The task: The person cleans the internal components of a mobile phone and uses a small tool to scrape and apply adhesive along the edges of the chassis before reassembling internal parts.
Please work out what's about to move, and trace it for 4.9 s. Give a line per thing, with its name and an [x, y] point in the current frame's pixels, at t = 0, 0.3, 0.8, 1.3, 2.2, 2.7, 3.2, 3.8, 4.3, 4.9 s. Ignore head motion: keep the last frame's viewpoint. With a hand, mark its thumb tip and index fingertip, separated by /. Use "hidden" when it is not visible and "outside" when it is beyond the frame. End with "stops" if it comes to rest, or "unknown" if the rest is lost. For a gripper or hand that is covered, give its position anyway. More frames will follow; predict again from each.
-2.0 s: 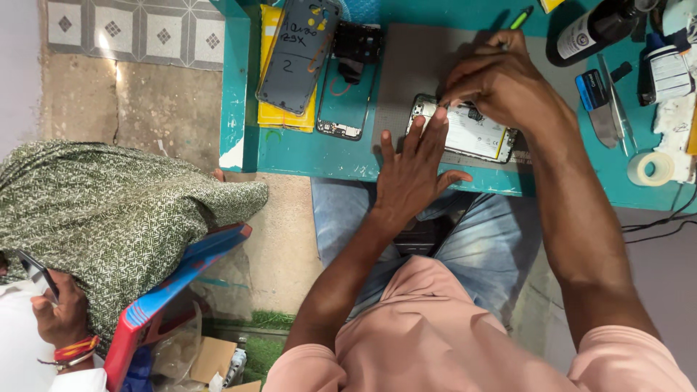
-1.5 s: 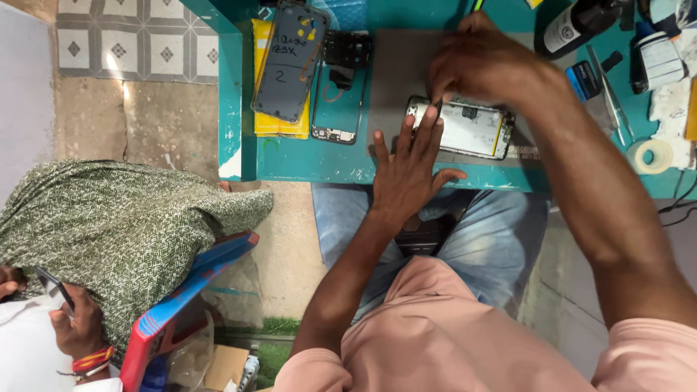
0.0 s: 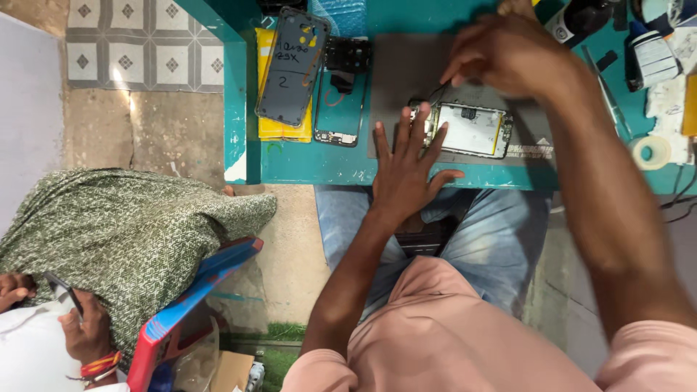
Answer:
opened phone chassis with white battery: [460, 130] [461, 127] [473, 119] [443, 106] stops
green and black toothbrush: [479, 54] [536, 131] [551, 154] [526, 111] [519, 140] [500, 118] [509, 117] [507, 118] [507, 120] [500, 123]
left hand: [460, 175]/[443, 124] [427, 146]/[403, 91] [432, 164]/[420, 105] [418, 167]/[410, 144] [445, 129]/[442, 109] [438, 123]/[437, 92] stops
right hand: [459, 80]/[451, 77] [505, 131]/[521, 105] [499, 144]/[535, 114] [478, 106]/[499, 79] [482, 138]/[476, 122] [469, 125]/[458, 124] [468, 123]/[456, 120] [472, 125]/[454, 123] [466, 124]/[455, 125] [472, 131]/[455, 128]

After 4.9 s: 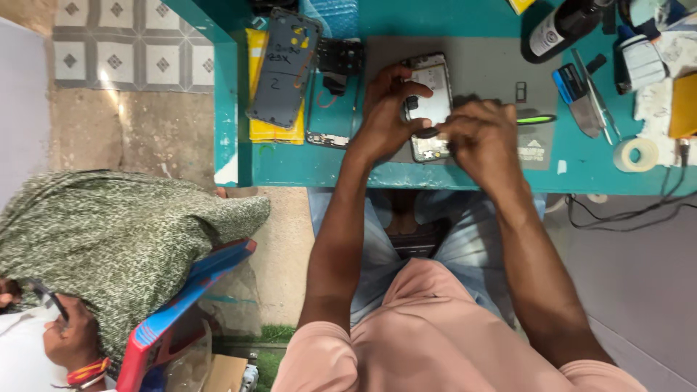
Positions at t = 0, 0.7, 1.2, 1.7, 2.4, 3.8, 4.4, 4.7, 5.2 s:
opened phone chassis with white battery: [428, 108] [433, 105] [430, 106] [429, 106] [427, 109] [431, 105] [428, 93] [424, 90] [422, 95]
green and black toothbrush: [488, 125] [505, 122] [528, 132] [542, 132] [502, 127] [540, 113] stops
left hand: [428, 127]/[425, 95] [428, 128]/[428, 92] [436, 135]/[432, 93] [431, 131]/[431, 92] [428, 135]/[429, 94] [436, 133]/[435, 99] [428, 124]/[434, 111] [426, 125]/[432, 109] [436, 142]/[434, 135]
right hand: [460, 134]/[443, 131] [469, 123]/[458, 122] [495, 123]/[499, 108] [509, 119]/[511, 108] [460, 130]/[451, 127] [468, 134]/[475, 126] [461, 136]/[463, 123] [460, 140]/[463, 130] [450, 142]/[454, 130]

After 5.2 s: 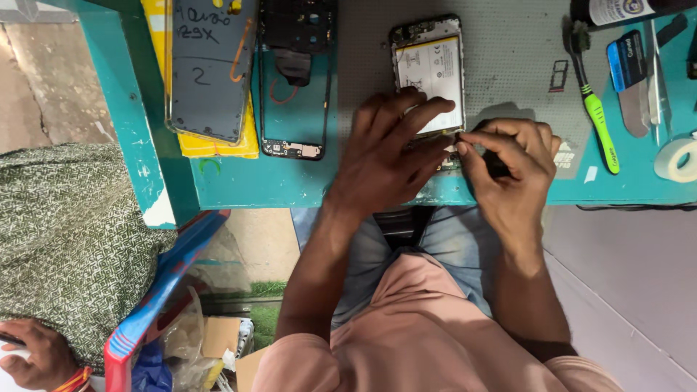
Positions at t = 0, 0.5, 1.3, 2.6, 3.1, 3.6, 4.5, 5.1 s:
left hand: [442, 159]/[441, 151] [448, 165]/[445, 155] [454, 167]/[442, 150] [456, 176]/[439, 154] [455, 175]/[450, 149] [456, 172]/[450, 146] stops
right hand: [461, 150]/[468, 139] [455, 151]/[465, 138] [480, 164]/[461, 141] [475, 145]/[476, 125] [460, 140]/[470, 132] [465, 139]/[470, 132] [474, 130]/[475, 125] [469, 129]/[476, 126]

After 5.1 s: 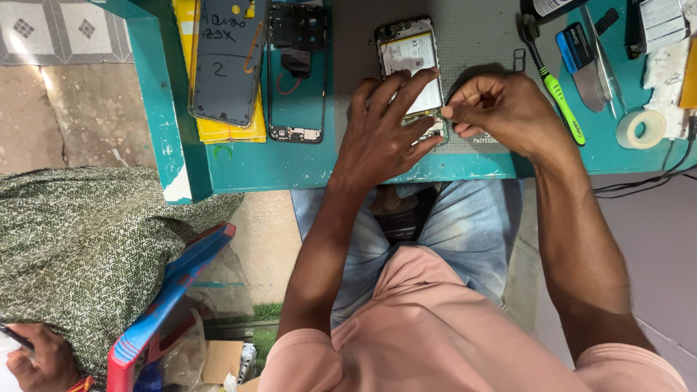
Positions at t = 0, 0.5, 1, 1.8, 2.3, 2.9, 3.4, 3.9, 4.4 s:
left hand: [441, 146]/[425, 125] [441, 145]/[429, 124] [440, 145]/[429, 123] [437, 143]/[428, 122] [438, 145]/[429, 124] [438, 144]/[432, 121] [438, 142]/[433, 119] [413, 111]/[439, 96] [380, 128]/[375, 105]
right hand: [446, 109]/[452, 108] [442, 116]/[455, 112] [443, 114]/[448, 107] [449, 116]/[450, 108] [452, 117]/[451, 108] [450, 112]/[450, 109] [447, 115]/[450, 107] [455, 116]/[457, 108] [464, 125]/[467, 111]

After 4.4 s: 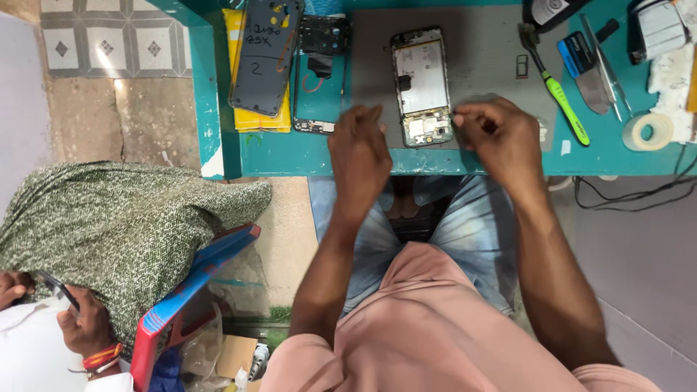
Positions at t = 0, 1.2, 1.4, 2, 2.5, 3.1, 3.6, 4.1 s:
opened phone chassis with white battery: [421, 88] [416, 98] [411, 98] [391, 111] [405, 139] [413, 147] stops
left hand: [383, 123]/[379, 102] [405, 131]/[389, 121] [409, 133]/[400, 119] [415, 153]/[402, 130] [418, 165]/[416, 154] stops
right hand: [457, 120]/[460, 108] [433, 150]/[438, 132] [432, 158]/[437, 138] [434, 167]/[438, 144] [434, 161]/[434, 144] [434, 163]/[436, 146] [437, 164]/[439, 149] [438, 166]/[442, 150]

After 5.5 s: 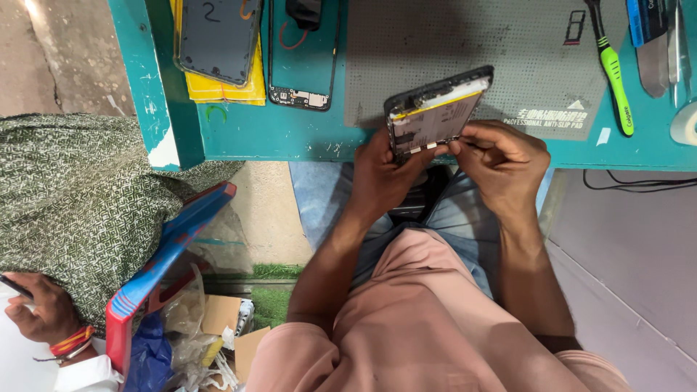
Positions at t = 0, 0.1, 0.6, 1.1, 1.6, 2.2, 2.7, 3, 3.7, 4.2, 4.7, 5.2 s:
opened phone chassis with white battery: [436, 113] [438, 116] [438, 112] [441, 114] [442, 112] [430, 92] [431, 72] [448, 67] [451, 47] [458, 39] stops
green and black toothbrush: [608, 57] [608, 57] [608, 57] [608, 57] [608, 57] [608, 57] [608, 57] [608, 57] [608, 57] [608, 57] [627, 44] [615, 61]
left hand: [431, 148]/[422, 127] [432, 149]/[422, 128] [433, 147]/[422, 125] [433, 147]/[424, 123] [434, 148]/[423, 122] [439, 143]/[423, 125] [445, 125]/[437, 95] [438, 112]/[441, 93] [430, 73]/[426, 92] [426, 78]/[426, 48] [457, 93]/[458, 62] [458, 79]/[456, 33]
right hand: [458, 143]/[465, 128] [457, 143]/[464, 126] [457, 142]/[463, 125] [456, 142]/[462, 124] [458, 140]/[463, 124] [458, 139]/[467, 121] [475, 125]/[474, 109] [498, 108]/[491, 95] [497, 93]/[500, 75] [488, 92]/[492, 76] [616, 59]/[647, 32] [611, 57]/[612, 37]

